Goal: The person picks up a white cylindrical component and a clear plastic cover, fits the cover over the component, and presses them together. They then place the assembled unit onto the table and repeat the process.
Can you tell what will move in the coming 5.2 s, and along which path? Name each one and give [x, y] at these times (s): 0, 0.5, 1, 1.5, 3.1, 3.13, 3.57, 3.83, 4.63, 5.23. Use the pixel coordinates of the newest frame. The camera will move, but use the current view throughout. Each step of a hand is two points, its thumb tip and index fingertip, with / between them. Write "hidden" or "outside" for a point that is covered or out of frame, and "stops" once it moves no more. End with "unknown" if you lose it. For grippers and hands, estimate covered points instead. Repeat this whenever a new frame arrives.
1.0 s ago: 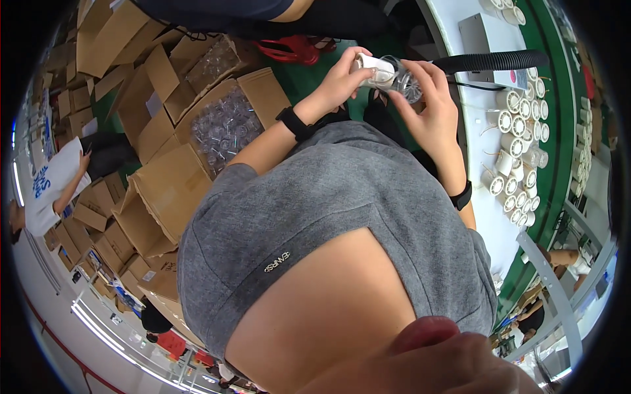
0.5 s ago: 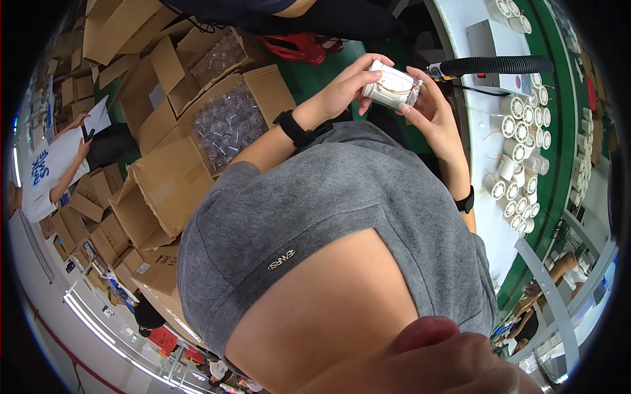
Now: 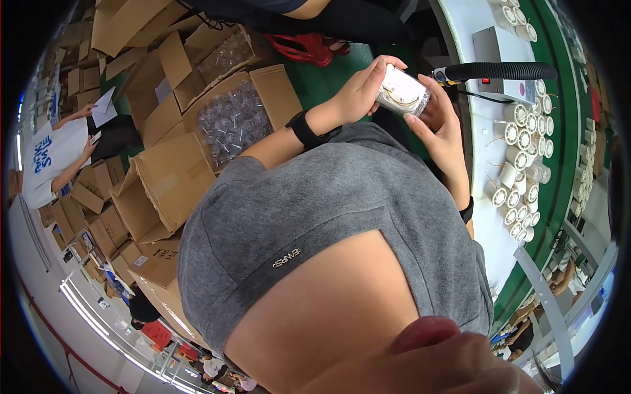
white cylindrical component with wire: [400, 91] [405, 91] [406, 95] [556, 169] [573, 148] stops
clear plastic cover: [405, 94] [410, 92] [410, 97] [556, 169] [573, 148] stops
white cylinder in clear cover: [538, 173] [538, 173] [538, 173] [538, 173] [534, 168] [537, 169] [556, 172] [559, 156] stops
white cylindrical component with wire: hidden hidden hidden hidden hidden hidden [521, 206] [522, 201] [444, 126] [397, 76]
left hand: [380, 61]/[403, 69] [384, 59]/[408, 68] [376, 66]/[415, 56] [416, 91]/[418, 99] [464, 127]/[461, 116] [463, 127]/[460, 116] [460, 130]/[455, 117] [458, 135]/[456, 122] [455, 116]/[446, 134] [391, 64]/[402, 79]
right hand: [407, 116]/[420, 78] [408, 119]/[422, 79] [405, 117]/[423, 82] [561, 180]/[566, 177] [526, 175]/[535, 167] [529, 174]/[537, 169] [551, 176]/[558, 182] [521, 202]/[530, 189] [441, 135]/[459, 126] [446, 144]/[451, 137]

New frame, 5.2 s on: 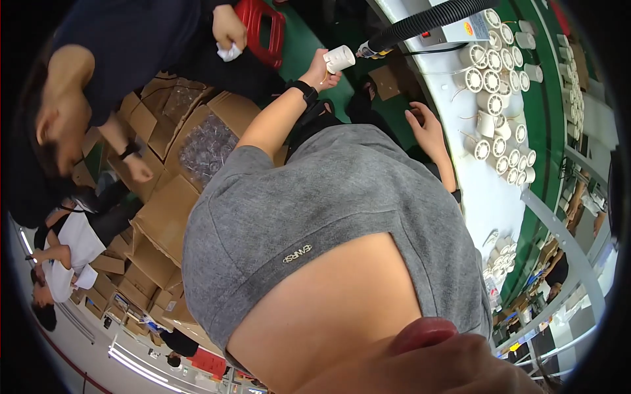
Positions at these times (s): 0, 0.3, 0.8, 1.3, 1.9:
white cylindrical component with wire: [339, 59] [348, 66] [325, 65] [298, 76] [292, 48]
left hand: [327, 50]/[344, 61] [337, 56]/[345, 67] [316, 61]/[315, 58] [283, 75]/[288, 67] [274, 49]/[285, 40]
right hand: [407, 113]/[412, 104] [435, 103]/[436, 93] unknown

